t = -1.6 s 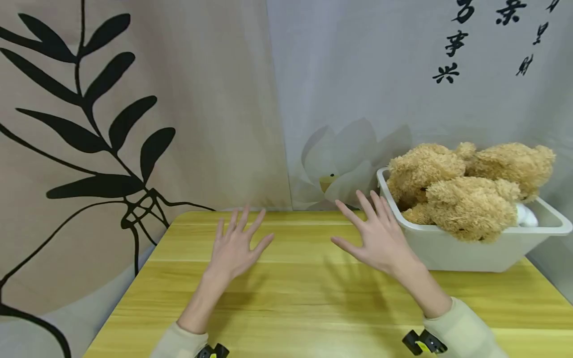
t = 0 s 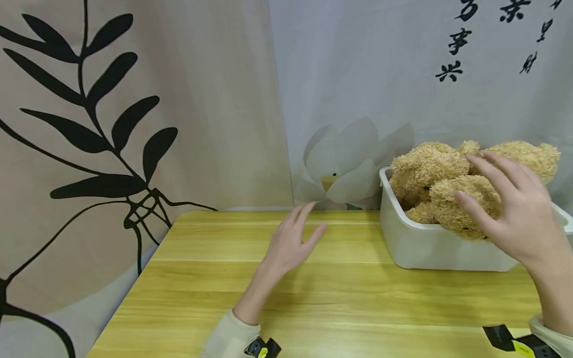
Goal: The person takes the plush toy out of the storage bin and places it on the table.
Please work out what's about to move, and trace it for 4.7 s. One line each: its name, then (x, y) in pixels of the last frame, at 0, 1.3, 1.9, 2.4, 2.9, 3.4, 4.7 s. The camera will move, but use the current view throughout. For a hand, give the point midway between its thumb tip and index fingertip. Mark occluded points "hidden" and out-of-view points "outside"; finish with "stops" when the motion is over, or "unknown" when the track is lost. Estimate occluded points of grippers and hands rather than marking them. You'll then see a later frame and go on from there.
white plastic storage bin: (473, 237) (473, 237) (474, 236) (484, 236) (469, 238) (449, 237) (417, 237)
tan teddy bear: (461, 206) (461, 206) (461, 206) (506, 207) (536, 208) (505, 209) (466, 205)
tan teddy bear: (424, 176) (424, 176) (424, 176) (442, 169) (431, 174) (412, 177) (395, 190)
tan teddy bear: (524, 162) (524, 162) (524, 162) (535, 167) (524, 169) (503, 171) (481, 177)
left hand: (315, 213) (362, 207) (389, 203) (437, 203) (457, 209) (451, 212) (421, 199)
right hand: (457, 178) (525, 213) (506, 229) (507, 227) (489, 232) (466, 233) (445, 236)

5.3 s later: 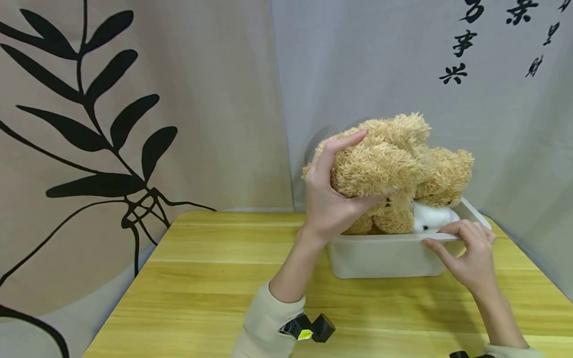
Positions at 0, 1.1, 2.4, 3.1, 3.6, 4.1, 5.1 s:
tan teddy bear: (378, 171) (300, 113) (263, 180) (269, 207) (270, 212) stops
left hand: (371, 164) (280, 105) (250, 151) (257, 172) (264, 180) (270, 187) (256, 173)

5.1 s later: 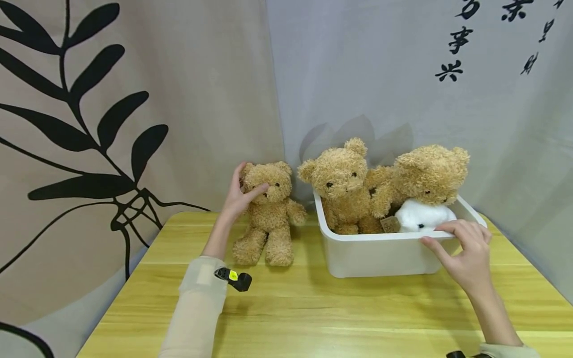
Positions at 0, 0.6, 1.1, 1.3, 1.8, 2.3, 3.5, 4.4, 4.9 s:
tan teddy bear: (345, 190) (345, 190) (345, 190) (345, 190) (345, 190) (347, 189) (351, 183) (341, 160) (327, 145)
left hand: (250, 173) (248, 165) (272, 163) (287, 163) (319, 167) (335, 173) (337, 166) (322, 145) (301, 131)

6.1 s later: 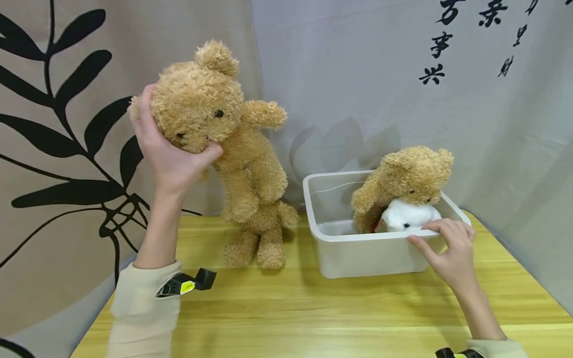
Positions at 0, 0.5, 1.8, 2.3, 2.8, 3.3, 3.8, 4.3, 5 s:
tan teddy bear: (219, 132) (186, 146) (180, 208) (188, 213) stops
left hand: (181, 112) (159, 123) (159, 177) (170, 186) (176, 183) (176, 185) (171, 185) (180, 176) (244, 175)

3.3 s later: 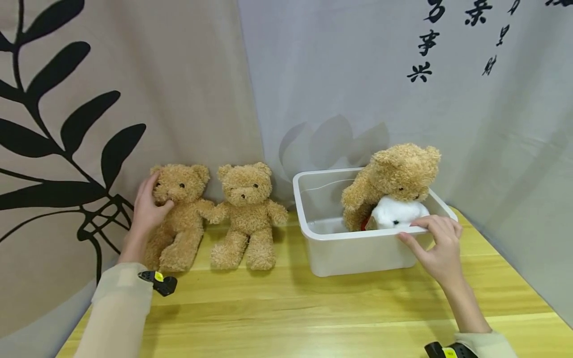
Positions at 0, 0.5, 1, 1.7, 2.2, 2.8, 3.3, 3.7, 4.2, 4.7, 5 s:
left hand: (160, 185) (155, 185) (165, 175) (232, 174) (283, 181) (339, 174) (386, 164) (404, 168) (392, 173) (384, 175) (385, 164)

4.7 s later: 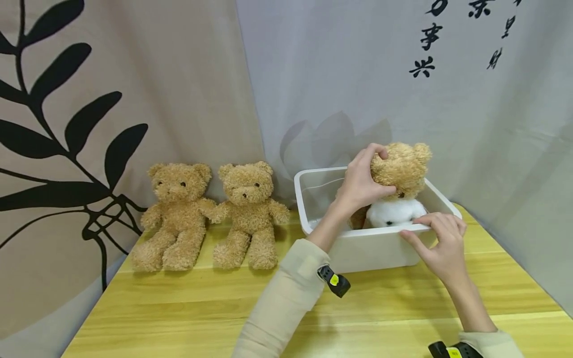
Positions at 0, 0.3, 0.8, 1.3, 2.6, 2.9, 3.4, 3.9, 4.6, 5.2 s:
tan teddy bear: (395, 177) (398, 170) (395, 143) (375, 117) (242, 126) (223, 147) (190, 181) (168, 210) (132, 261) (128, 286)
left hand: (385, 173) (387, 162) (371, 135) (339, 117) (198, 127) (177, 139) (144, 159) (121, 179) (106, 210) (112, 233)

